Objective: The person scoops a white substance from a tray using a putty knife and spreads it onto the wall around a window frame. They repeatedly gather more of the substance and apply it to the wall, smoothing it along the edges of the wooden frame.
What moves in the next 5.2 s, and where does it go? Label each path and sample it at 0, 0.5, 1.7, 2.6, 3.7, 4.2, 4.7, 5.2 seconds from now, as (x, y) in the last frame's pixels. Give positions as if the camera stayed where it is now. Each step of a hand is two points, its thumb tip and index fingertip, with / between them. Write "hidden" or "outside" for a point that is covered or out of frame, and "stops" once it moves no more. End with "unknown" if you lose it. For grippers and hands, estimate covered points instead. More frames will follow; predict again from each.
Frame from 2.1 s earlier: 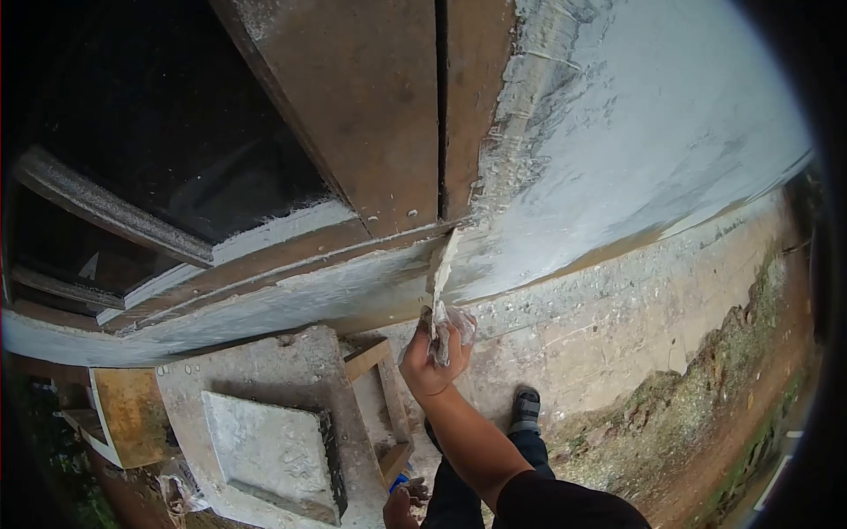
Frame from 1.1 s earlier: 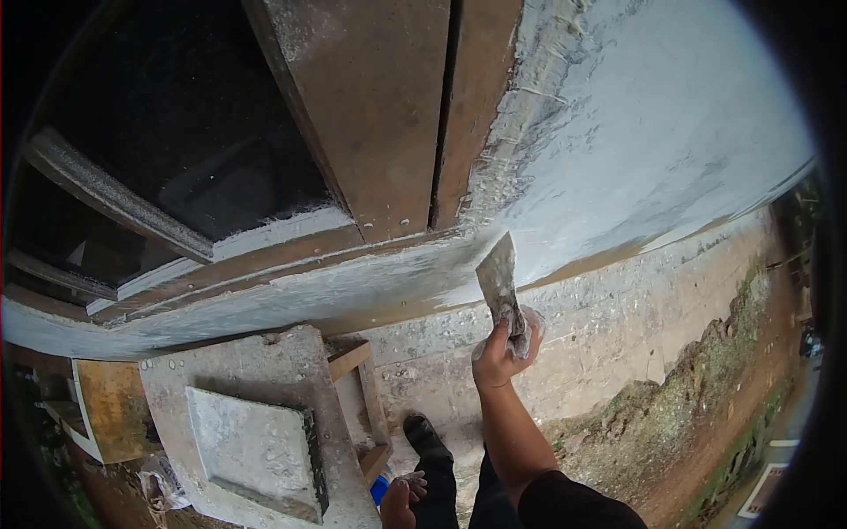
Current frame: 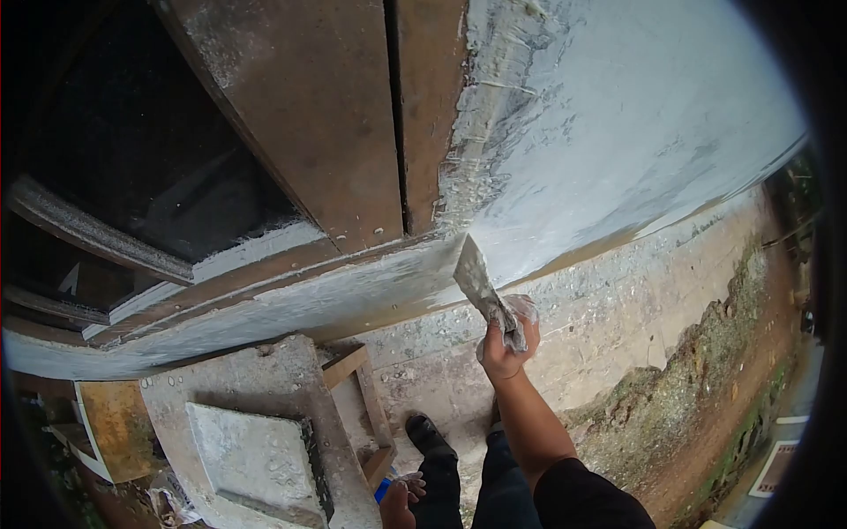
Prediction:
red putty knife coated in white putty: (483, 288) (422, 285) (442, 287) (463, 302) (498, 256) (514, 255) (449, 283) (542, 243)
left hand: (399, 484)/(421, 478) (374, 493)/(393, 485) (385, 490)/(409, 486) (382, 497)/(404, 488) (413, 484)/(433, 475) (410, 488)/(432, 479) (407, 497)/(426, 486) (421, 492)/(439, 482)
right hand: (495, 314)/(503, 308) (407, 315)/(414, 311) (428, 317)/(440, 315) (467, 337)/(486, 334) (521, 280)/(531, 265) (522, 297)/(543, 294) (462, 330)/(476, 329) (561, 275)/(588, 267)

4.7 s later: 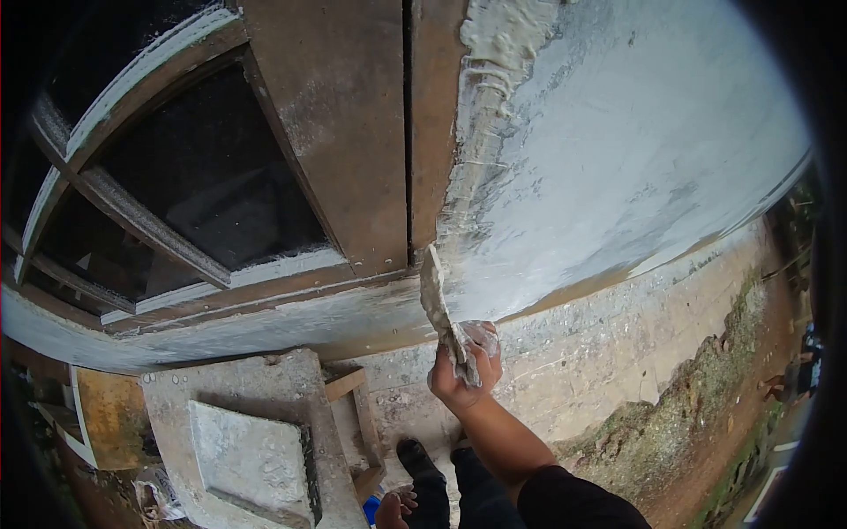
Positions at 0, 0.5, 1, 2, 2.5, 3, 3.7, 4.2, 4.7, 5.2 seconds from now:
red putty knife coated in white putty: (441, 304) (517, 277) (474, 276) (480, 285) (508, 270) (557, 249) (491, 250) (568, 233) (518, 221) (542, 174)
left hand: (394, 495)/(412, 488) (407, 492)/(424, 486) (391, 502)/(412, 494) (395, 495)/(414, 491) (390, 496)/(410, 489) (384, 500)/(407, 491) (372, 514)/(395, 499) (387, 515)/(407, 507) (374, 519)/(396, 508) (393, 509)/(417, 503)
right hand: (449, 342)/(459, 341) (533, 303)/(555, 296) (469, 314)/(485, 316) (497, 315)/(512, 313) (530, 302)/(544, 294) (565, 292)/(604, 277) (508, 288)/(521, 279) (567, 280)/(598, 277) (538, 274)/(558, 264) (579, 233)/(597, 218)

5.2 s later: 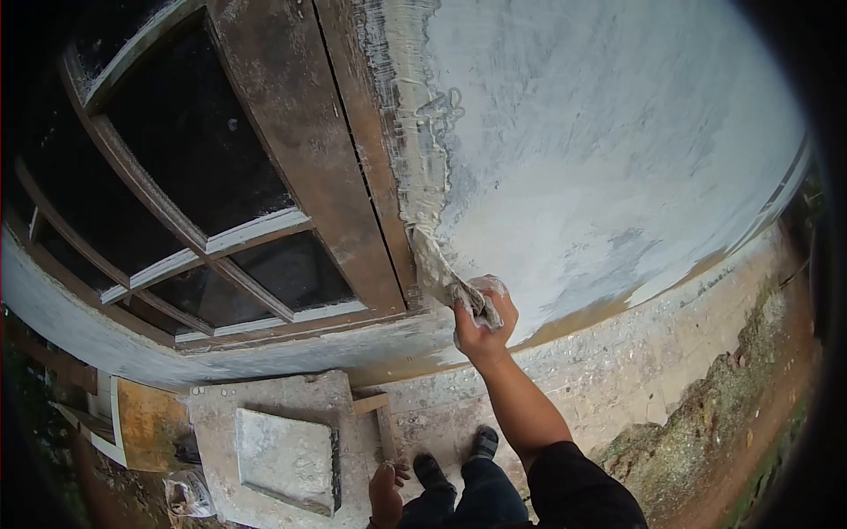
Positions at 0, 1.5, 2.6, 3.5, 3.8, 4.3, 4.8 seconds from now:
red putty knife coated in white putty: (441, 274) (504, 243) (521, 225) (496, 239) (515, 233) (336, 458) (281, 463)
left hand: (388, 466)/(406, 466) (372, 457)/(390, 461) (369, 454)/(387, 454) (408, 480)/(424, 479) (374, 500)/(392, 498) (300, 528)/(310, 522) (299, 526)/(304, 521)
right hand: (462, 298)/(468, 291) (526, 265)/(536, 257) (541, 244)/(554, 238) (524, 258)/(532, 242) (547, 243)/(550, 230) (343, 447)/(342, 444) (283, 467)/(280, 454)

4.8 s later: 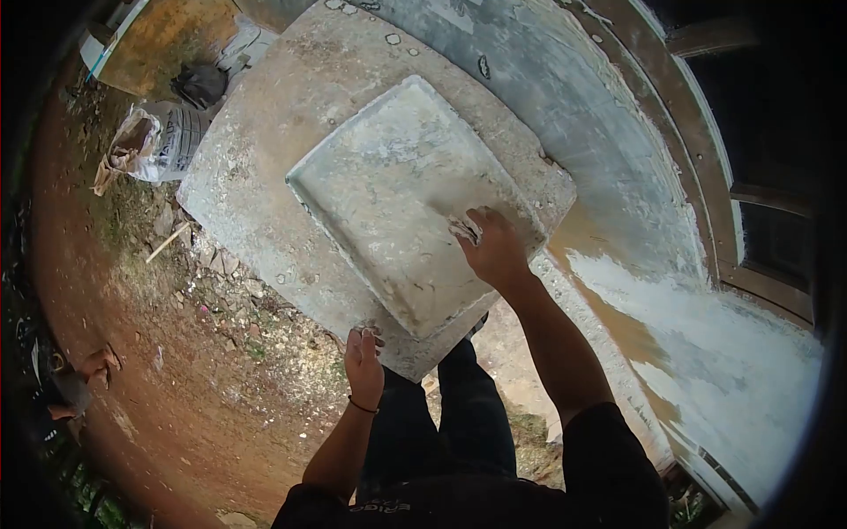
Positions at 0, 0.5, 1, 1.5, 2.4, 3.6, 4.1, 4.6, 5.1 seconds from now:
red putty knife coated in white putty: (457, 227) (452, 249) (436, 298) (436, 298) (394, 283) (416, 230) (402, 262) (398, 227) (386, 245)
rectangular putty tray: (413, 205) (413, 205) (413, 205) (413, 205) (414, 184) (412, 179) (412, 171) stops
left hand: (365, 333)/(374, 325) (368, 338)/(376, 344) (354, 367)/(366, 368) (361, 369)/(371, 364) (348, 253)/(347, 265) (342, 247)/(346, 252) (331, 237)/(334, 241) (323, 219)/(331, 219) (289, 244)/(296, 237)
right hand: (458, 239)/(470, 214) (466, 254)/(465, 235) (448, 300)/(440, 300) (452, 298)/(438, 289) (411, 279)/(399, 270) (434, 243)/(425, 239) (420, 270)/(413, 269) (411, 236)/(405, 235) (401, 260)/(395, 253)

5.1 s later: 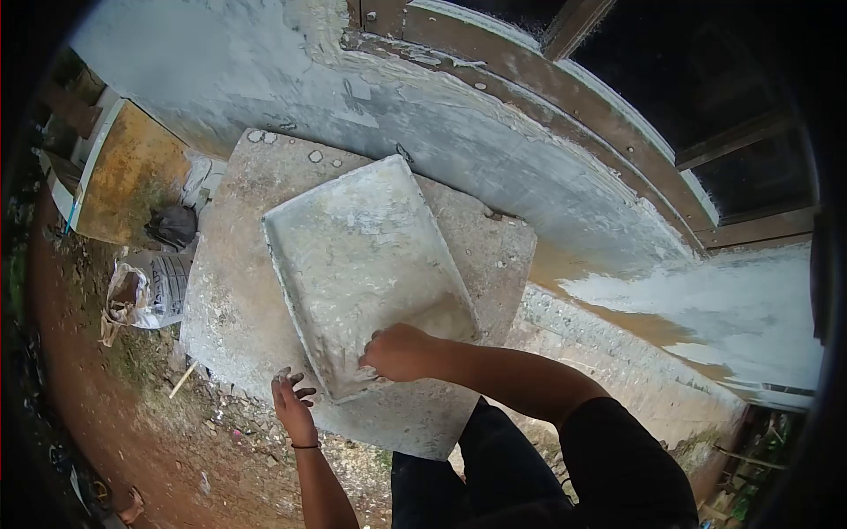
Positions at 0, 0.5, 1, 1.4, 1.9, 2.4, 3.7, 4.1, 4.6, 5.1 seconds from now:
red putty knife coated in white putty: (364, 360) (382, 346) (371, 364) (375, 372) (389, 371) (398, 360) (390, 121) (379, 91) (433, 101) (385, 81)
left hand: (283, 378)/(289, 369) (380, 415)/(383, 422) (364, 397)/(375, 406) (365, 393)/(368, 405) (376, 390)/(378, 400) (392, 379)/(400, 390) (353, 408)/(370, 404) (382, 397)/(404, 401) (388, 398)/(407, 398) (390, 407)/(408, 402)
right hand: (381, 369)/(375, 364) (405, 337)/(398, 333) (402, 373)/(397, 358) (404, 382)/(397, 371) (421, 399)/(412, 380) (422, 385)/(418, 374) (408, 130)/(413, 114) (392, 94)/(397, 83) (443, 109)/(453, 95) (383, 92)/(393, 78)

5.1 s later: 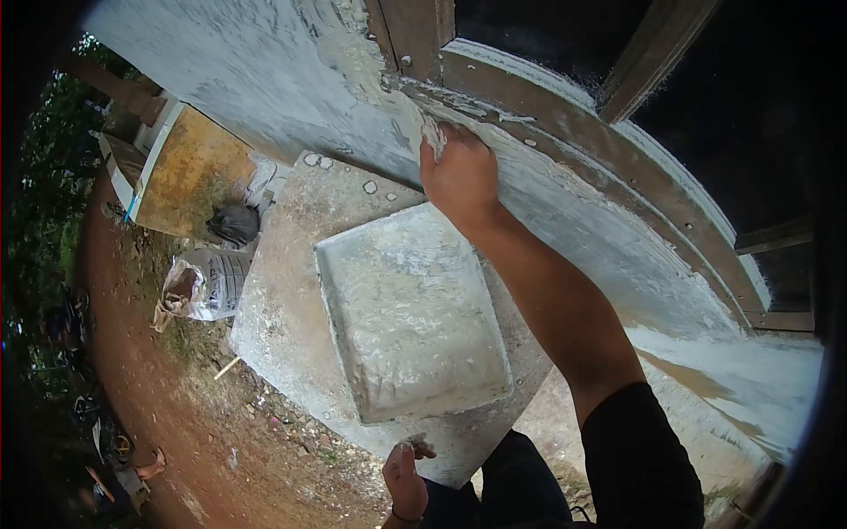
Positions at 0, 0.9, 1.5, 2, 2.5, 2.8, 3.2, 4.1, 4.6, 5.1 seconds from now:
red putty knife coated in white putty: (426, 135) (448, 152) (434, 223) (529, 253) (555, 203) (561, 223) (558, 216) (560, 219) (567, 217) (563, 224)
left hand: (405, 447)/(424, 444) (400, 444)/(416, 440) (322, 408)/(338, 414) (341, 325)/(358, 322) (463, 241)/(473, 225) (493, 197)/(496, 177) (478, 208)/(485, 194) (467, 228)/(475, 218) (466, 236)/(470, 227) (461, 244)/(468, 235)
right hand: (424, 147)/(435, 130) (446, 182)/(460, 164) (444, 259)/(451, 233) (518, 286)/(532, 264) (548, 232)/(555, 220) (557, 249)/(565, 238) (553, 240)/(560, 234) (554, 245)/(565, 238) (565, 247)/(567, 243) (557, 252)/(566, 254)

